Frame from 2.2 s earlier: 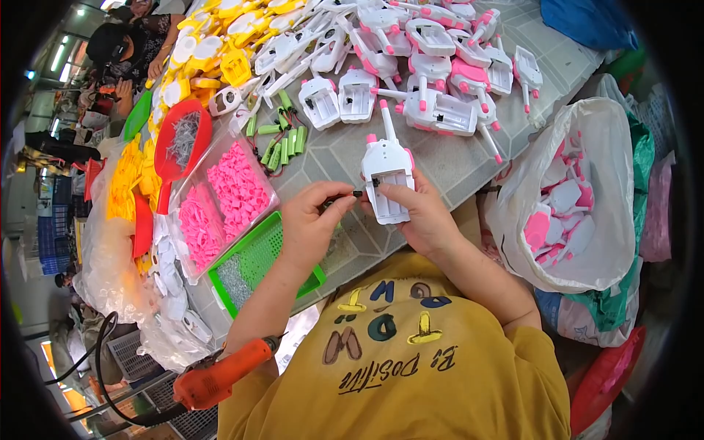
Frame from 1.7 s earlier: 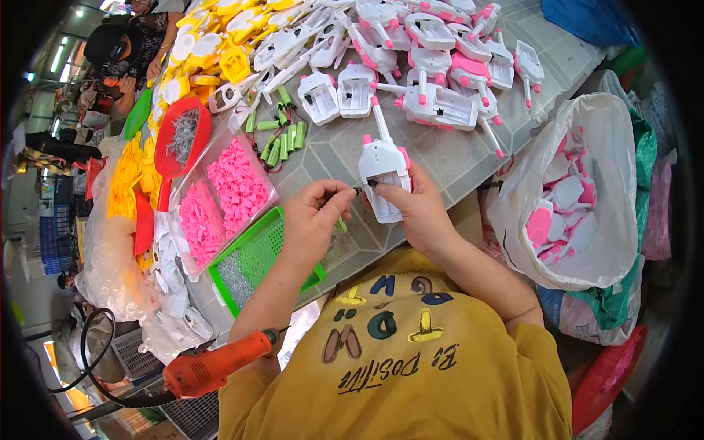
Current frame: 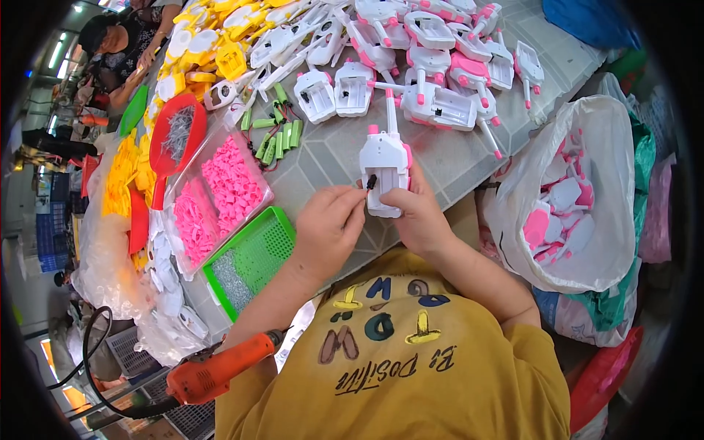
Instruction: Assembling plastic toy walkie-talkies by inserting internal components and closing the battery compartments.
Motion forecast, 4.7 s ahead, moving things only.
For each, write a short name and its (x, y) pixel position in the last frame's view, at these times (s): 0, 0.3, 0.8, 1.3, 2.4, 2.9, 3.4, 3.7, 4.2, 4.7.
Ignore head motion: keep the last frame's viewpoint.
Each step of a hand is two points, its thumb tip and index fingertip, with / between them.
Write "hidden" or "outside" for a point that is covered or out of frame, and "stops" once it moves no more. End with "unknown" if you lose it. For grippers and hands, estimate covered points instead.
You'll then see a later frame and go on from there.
white and pink toy walkie-talkie: (385, 169) (395, 160) (378, 171) (379, 172) (392, 172) (393, 163) (380, 163) (323, 167) (328, 159) (330, 162)
green battery with wire: hidden (361, 224) (374, 196) (382, 194) (404, 193) (406, 184) (393, 186) (333, 189) hidden hidden
white battery cover: hidden hidden hidden hidden hidden hidden (153, 245) (281, 171) (317, 180) (323, 181)
left hand: (359, 208)/(361, 189) (365, 225)/(368, 193) (369, 196)/(363, 174) (376, 195)/(371, 179) (250, 200)/(241, 187) (196, 272)/(180, 263) (158, 245)/(154, 245) (264, 202)/(264, 172) (309, 207)/(310, 182) (315, 207)/(313, 179)
right hand: (380, 188)/(382, 149) (381, 187)/(387, 148) (388, 207)/(377, 152) (389, 216)/(378, 151) (391, 183)/(385, 147) (395, 174)/(388, 132) (379, 176)/(372, 135) (332, 172)/(316, 140) (356, 144)/(325, 136) (339, 166)/(335, 135)

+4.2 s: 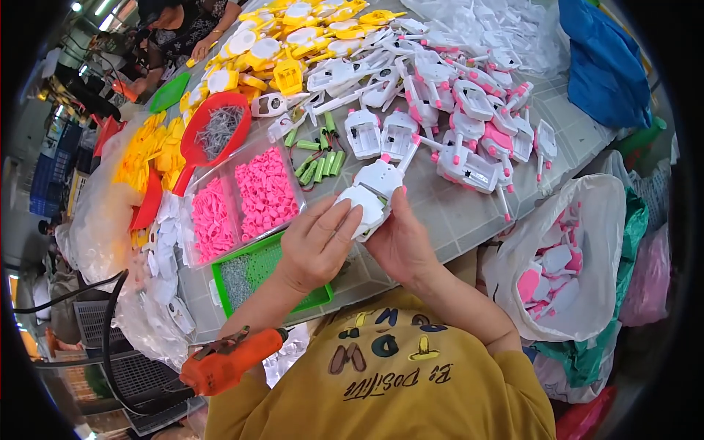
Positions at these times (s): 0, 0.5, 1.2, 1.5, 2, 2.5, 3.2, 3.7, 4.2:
white and pink toy walkie-talkie: (373, 194) (375, 196) (375, 201) (377, 211) (378, 229) (366, 227) (360, 224) (369, 216) (353, 236)
white battery cover: (361, 209) (365, 211) (365, 216) (365, 221) hidden hidden hidden (363, 234) (347, 249)
orange electric screwdriver: (231, 361) (231, 361) (231, 361) (231, 361) (231, 361) (226, 325) (250, 334) (200, 326) (233, 266)
left hand: (346, 231)/(357, 209) (351, 232)/(360, 207) (359, 226)/(336, 191) (354, 238)/(353, 206) (249, 248)/(261, 219) (241, 336)/(260, 294) (336, 235)/(332, 222) (217, 335)/(212, 279) (279, 253)/(268, 249)
right hand: (399, 186)/(372, 172) (384, 202)/(381, 174) (374, 214)/(378, 175) (369, 238)/(379, 181) (369, 241)/(374, 207) (369, 236)/(364, 210) (371, 233)/(367, 209) (367, 217)/(373, 196) (358, 235)/(381, 224)

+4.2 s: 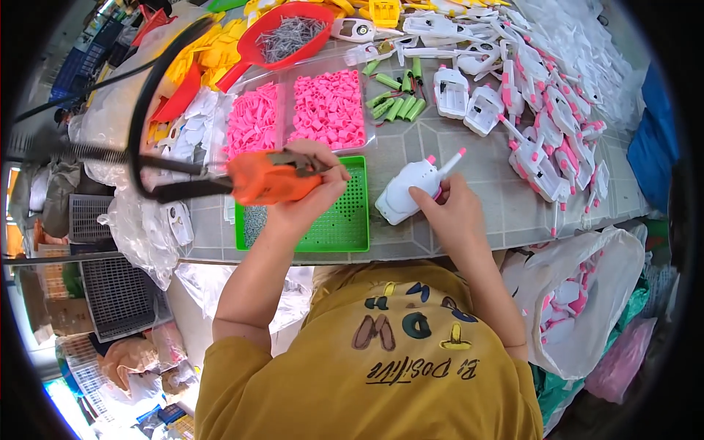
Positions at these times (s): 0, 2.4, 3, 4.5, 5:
white and pink toy walkie-talkie: (408, 190) (605, 278) hidden hidden hidden
white and pink toy walkie-talkie: (536, 170) (536, 170) (529, 166) (469, 186) (466, 190)
orange electric screwdriver: (277, 177) (226, 267) stops
left hand: (338, 179)/(329, 169) (265, 188)/(396, 167) (390, 124)/(390, 116) (429, 193)/(436, 182) (442, 187)/(448, 183)
right hand: (416, 191)/(440, 188) (589, 268)/(612, 260) (521, 185)/(549, 162) (472, 199)/(480, 165) (465, 194)/(475, 170)

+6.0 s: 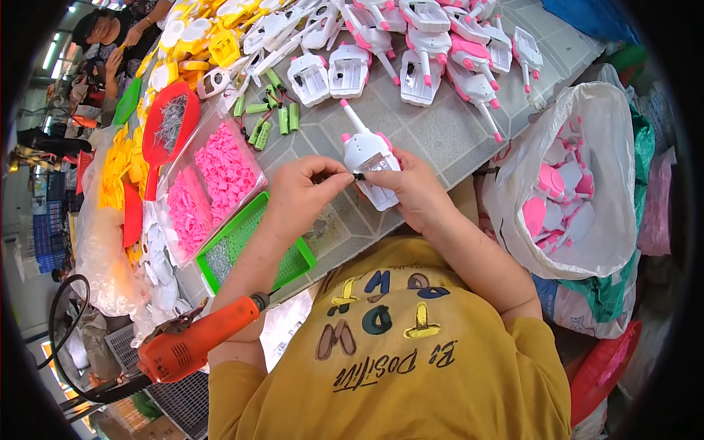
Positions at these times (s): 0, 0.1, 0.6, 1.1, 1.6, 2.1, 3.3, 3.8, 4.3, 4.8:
white and pink toy walkie-talkie: (372, 167) (372, 169) (371, 169) (369, 169) (370, 168) (383, 145) (372, 154) (374, 153) (373, 158) (383, 140)
green battery with wire: hidden hidden hidden hidden hidden (352, 200) (374, 170) (377, 170) (381, 176) (392, 159)
left hand: (346, 178)/(343, 175) (345, 179)/(343, 176) (348, 179)/(343, 175) (349, 179)/(344, 177) (353, 179)/(348, 173) (362, 194)/(360, 173) (373, 159)/(362, 151) (372, 168)/(366, 153) (373, 170)/(369, 158) (362, 163)/(329, 134)
right hand: (368, 174)/(364, 151) (367, 175)/(363, 153) (365, 174)/(362, 156) (364, 175)/(363, 158) (364, 175)/(363, 157) (373, 168)/(377, 131) (392, 160)/(371, 130) (397, 158)/(376, 130) (390, 159)/(372, 134) (390, 151)/(376, 119)

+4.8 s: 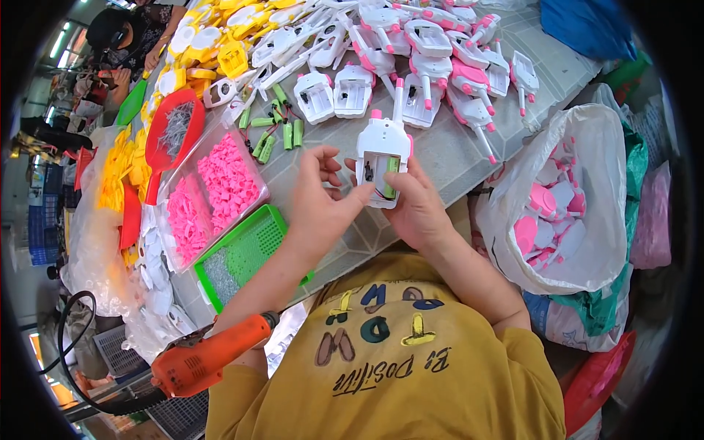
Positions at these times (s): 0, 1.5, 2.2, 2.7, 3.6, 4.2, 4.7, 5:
white and pink toy walkie-talkie: (383, 159) (363, 187) (357, 172) (364, 163) (381, 163) (350, 163) (338, 153) (341, 154)
green battery with wire: (391, 178) hidden (370, 184) (375, 170) (392, 172) (360, 177) (339, 171) (349, 165)
white battery cover: hidden hidden hidden hidden hidden (179, 267) (310, 182) (327, 176)
left hand: (363, 181)/(332, 152) (332, 178)/(333, 166) (182, 235)/(167, 227) (194, 285)/(185, 284) (155, 269)/(151, 261) (188, 275)/(173, 265) (318, 204)/(295, 146) (339, 199)/(311, 150)
right hand: (389, 170)/(377, 139) (373, 203)/(366, 161) (361, 193)/(350, 140) (369, 181)/(356, 129) (383, 178)/(372, 134) (355, 181)/(343, 138) (332, 175)/(336, 129) (359, 155)/(351, 129)

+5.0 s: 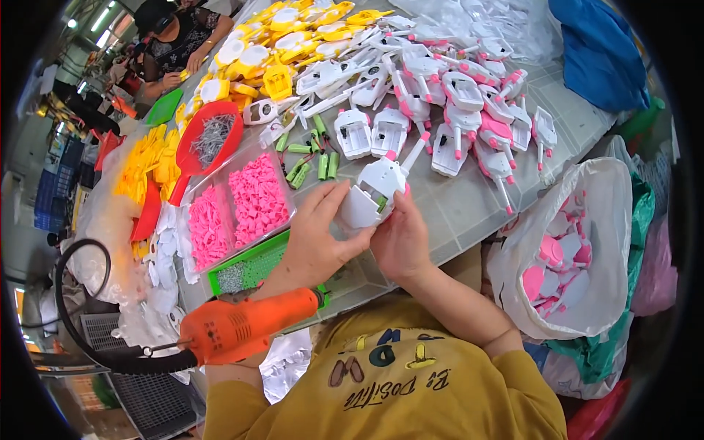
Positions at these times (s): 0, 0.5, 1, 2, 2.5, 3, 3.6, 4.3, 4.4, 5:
white and pink toy walkie-talkie: (375, 190) (380, 194) (389, 192) (358, 225) (353, 242) (351, 246) (350, 245) (356, 240) (356, 239) (554, 207)
white battery cover: (360, 209) (369, 210) (379, 208) (344, 226) (337, 247) (337, 251) (335, 250) hidden hidden hidden
orange electric screwdriver: (246, 326) (246, 326) (246, 326) (246, 326) (208, 273) (243, 301) (223, 326) (259, 252) (267, 250) (240, 344)
left hand: (367, 232)/(349, 183) (372, 233)/(355, 185) (375, 231)/(360, 183) (235, 243)/(255, 228) (241, 280)/(214, 225) (288, 284)/(270, 271) (281, 292)/(259, 278) (314, 255)/(300, 243) (318, 251)/(304, 239) (180, 311)/(270, 238)
right hand: (392, 194)/(386, 168) (392, 199)/(398, 172) (377, 208)/(392, 169) (363, 244)/(344, 212) (353, 261)/(335, 235) (354, 263)/(336, 243) (354, 264)/(337, 242) (351, 267)/(335, 243) (351, 266)/(334, 242) (533, 209)/(549, 176)

